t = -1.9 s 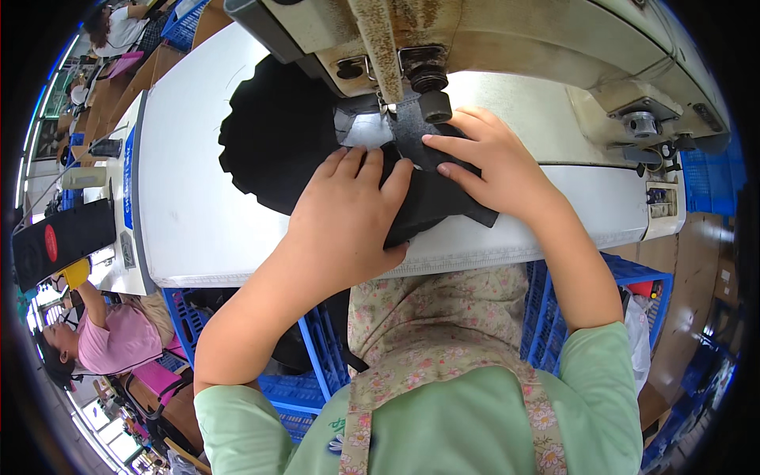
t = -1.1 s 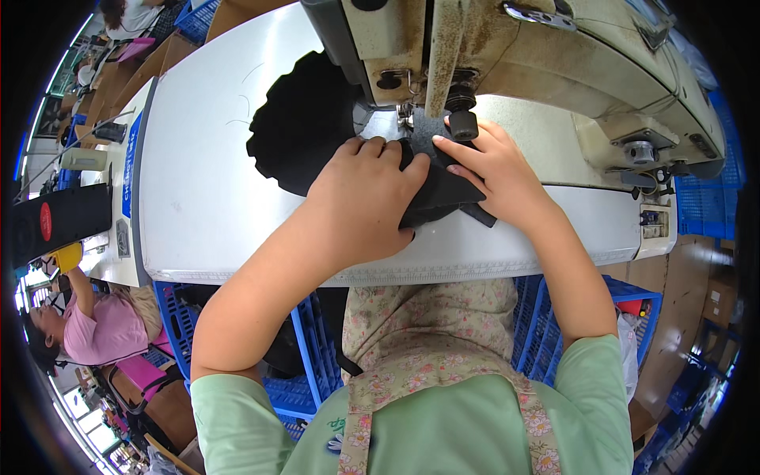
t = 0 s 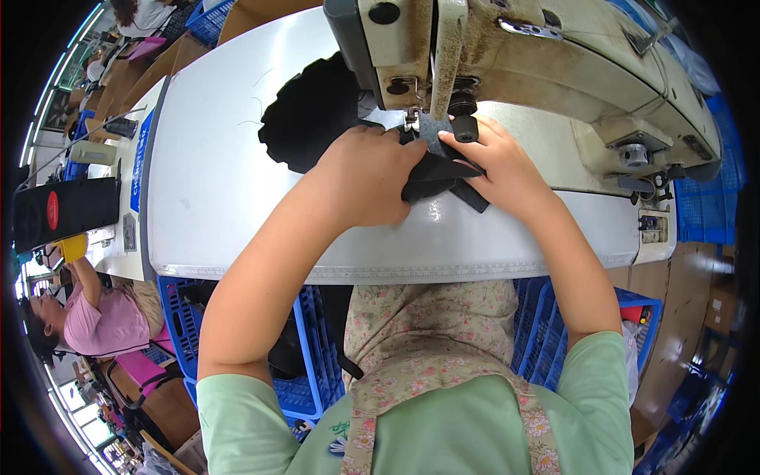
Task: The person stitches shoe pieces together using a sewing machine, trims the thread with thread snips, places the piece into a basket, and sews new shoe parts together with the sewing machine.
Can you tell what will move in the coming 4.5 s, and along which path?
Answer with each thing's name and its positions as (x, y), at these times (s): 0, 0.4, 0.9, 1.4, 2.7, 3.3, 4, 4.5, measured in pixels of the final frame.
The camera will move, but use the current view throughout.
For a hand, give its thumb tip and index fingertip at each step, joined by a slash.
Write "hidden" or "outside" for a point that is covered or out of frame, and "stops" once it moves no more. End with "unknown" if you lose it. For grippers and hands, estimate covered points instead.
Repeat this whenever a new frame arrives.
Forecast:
black shoe upper with scalloped edge and strap: (359, 127) (353, 126) (350, 120) (348, 115) (349, 118) (349, 116) (349, 118) (350, 104)
left hand: (392, 203)/(413, 150) (385, 201)/(408, 158) (379, 189)/(404, 152) (379, 177)/(401, 147) (377, 180)/(401, 151) (378, 188)/(397, 143) (370, 180)/(395, 149) (359, 169)/(389, 145)
right hand: (462, 167)/(448, 141) (460, 168)/(447, 144) (459, 164)/(444, 137) (457, 157)/(442, 129) (484, 180)/(447, 151) (480, 131)/(460, 124) (464, 172)/(447, 159) (457, 178)/(439, 159)

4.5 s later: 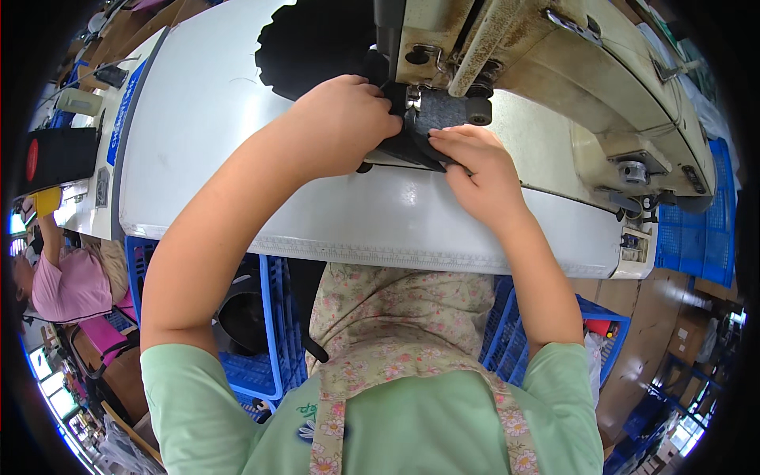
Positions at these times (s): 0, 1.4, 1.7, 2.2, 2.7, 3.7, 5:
black shoe upper with scalloped edge and strap: (354, 74) (350, 72) (346, 73) (348, 90) (345, 90) (346, 84) (350, 106)
left hand: (351, 142)/(385, 122) (357, 129)/(388, 110) (358, 132)/(391, 104) (354, 160)/(389, 130) (355, 156)/(391, 132) (367, 146)/(397, 122) (405, 148)/(414, 119)
right hand: (451, 166)/(435, 144) (452, 152)/(434, 127) (456, 147)/(435, 120) (454, 147)/(425, 130) (451, 151)/(420, 130) (448, 147)/(431, 136) (462, 119)/(439, 114)

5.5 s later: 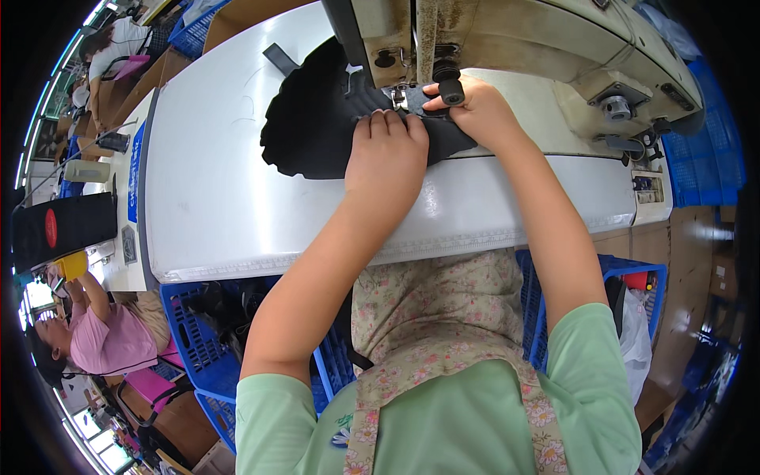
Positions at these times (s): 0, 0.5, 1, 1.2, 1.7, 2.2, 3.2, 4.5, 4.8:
black shoe upper with scalloped edge and strap: (342, 116) (338, 113) (327, 106) (326, 103) (330, 102) (332, 97) (326, 104) (317, 96) (315, 95)
left hand: (402, 145)/(403, 119) (400, 141)/(401, 114) (362, 153)/(382, 124) (359, 156)/(382, 126) (357, 153)/(378, 121) (362, 151)/(381, 121) (397, 169)/(382, 144) (362, 136)/(372, 127) (364, 134)/(372, 123)
right hand: (454, 107)/(430, 104) (446, 104)/(426, 101) (441, 128)/(421, 125) (440, 136)/(420, 132) (435, 135)/(418, 131) (436, 139)/(419, 131) (439, 135)/(412, 122) (436, 129)/(415, 123) (439, 124)/(413, 113)

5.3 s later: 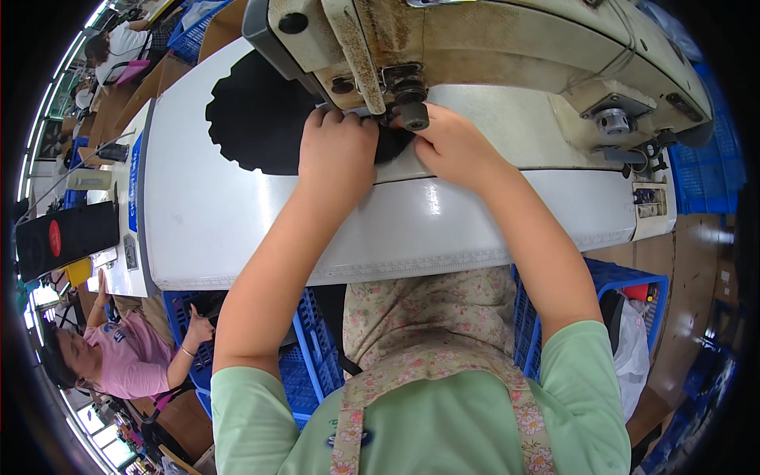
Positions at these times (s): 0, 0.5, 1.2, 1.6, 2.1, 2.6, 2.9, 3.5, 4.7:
black shoe upper with scalloped edge and strap: (292, 114) (298, 107) (395, 125) (396, 123) (397, 124) (397, 124) (398, 122) (403, 123) (403, 101)
left hand: (361, 153)/(363, 140) (364, 166)/(370, 135) (356, 159)/(361, 147) (358, 143)/(358, 134) (354, 141)/(365, 125) (352, 142)/(367, 124) (359, 142)/(360, 134) (357, 156)/(365, 139) (354, 114)/(356, 110)
right hand: (422, 141)/(402, 127) (437, 95)/(416, 78) (438, 168)/(415, 124) (430, 164)/(421, 140) (428, 164)/(415, 129) (431, 177)/(411, 131) (434, 175)/(414, 133) (437, 173)/(412, 132) (422, 147)/(411, 125)

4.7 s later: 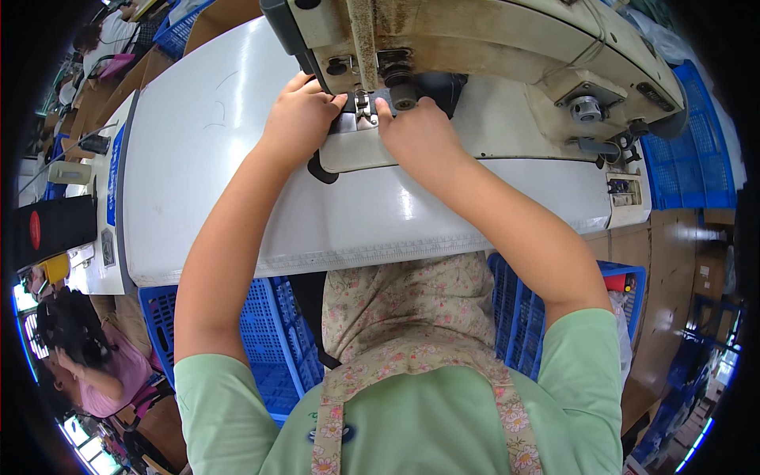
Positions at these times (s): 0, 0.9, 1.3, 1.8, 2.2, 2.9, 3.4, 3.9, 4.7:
black shoe upper with scalloped edge and strap: (386, 95) (417, 95) (415, 95) (397, 106) (405, 113) (383, 105) (236, 126) (239, 126) (233, 142)
black thread snips: (621, 188) (621, 188) (621, 188) (621, 188) (621, 188) (617, 193) (596, 195) (335, 126) (348, 171)
grey sewing machine handwheel: (673, 121) (673, 121) (673, 121) (668, 109) (669, 106) (673, 115) stops
left hand: (338, 106)/(340, 102) (337, 105)/(336, 103) (337, 106)/(344, 97) (331, 108)/(338, 102) (330, 115)/(338, 108) (342, 96)/(346, 84) (283, 168)/(282, 133) (285, 159)/(290, 117) (245, 213)/(268, 169)
right hand: (403, 139)/(393, 118) (395, 142)/(379, 110) (404, 131)/(404, 123) (670, 133)/(663, 128) (661, 61)/(660, 72) (615, 201)/(613, 192) (594, 182)/(584, 165) (345, 141)/(340, 121) (337, 193)/(328, 155)

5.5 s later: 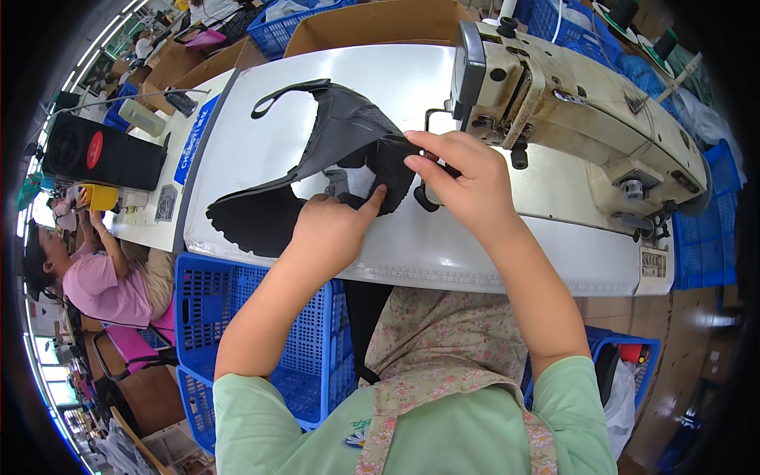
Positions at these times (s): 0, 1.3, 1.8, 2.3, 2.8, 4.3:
black shoe upper with scalloped edge and strap: (321, 154) (295, 344) stops
black thread snips: (430, 158) (443, 168) (472, 226) (640, 259) (652, 267) (652, 267)
black shoe upper with strap and side panel: hidden (309, 445) (162, 381) (338, 342) (356, 308) (392, 276)
small black fabric piece: hidden hidden hidden (606, 384) (604, 367) (632, 368)
left hand: (350, 222)/(379, 190) (299, 459)/(304, 467) (152, 434)/(152, 427) (230, 314)/(238, 281) (240, 279)/(240, 249) (241, 261)/(265, 242)
right hand: (411, 167)/(412, 134) (458, 153)/(460, 138) (482, 217)/(473, 203) (633, 250)/(632, 237) (598, 359)/(609, 360) (636, 352)/(635, 336)

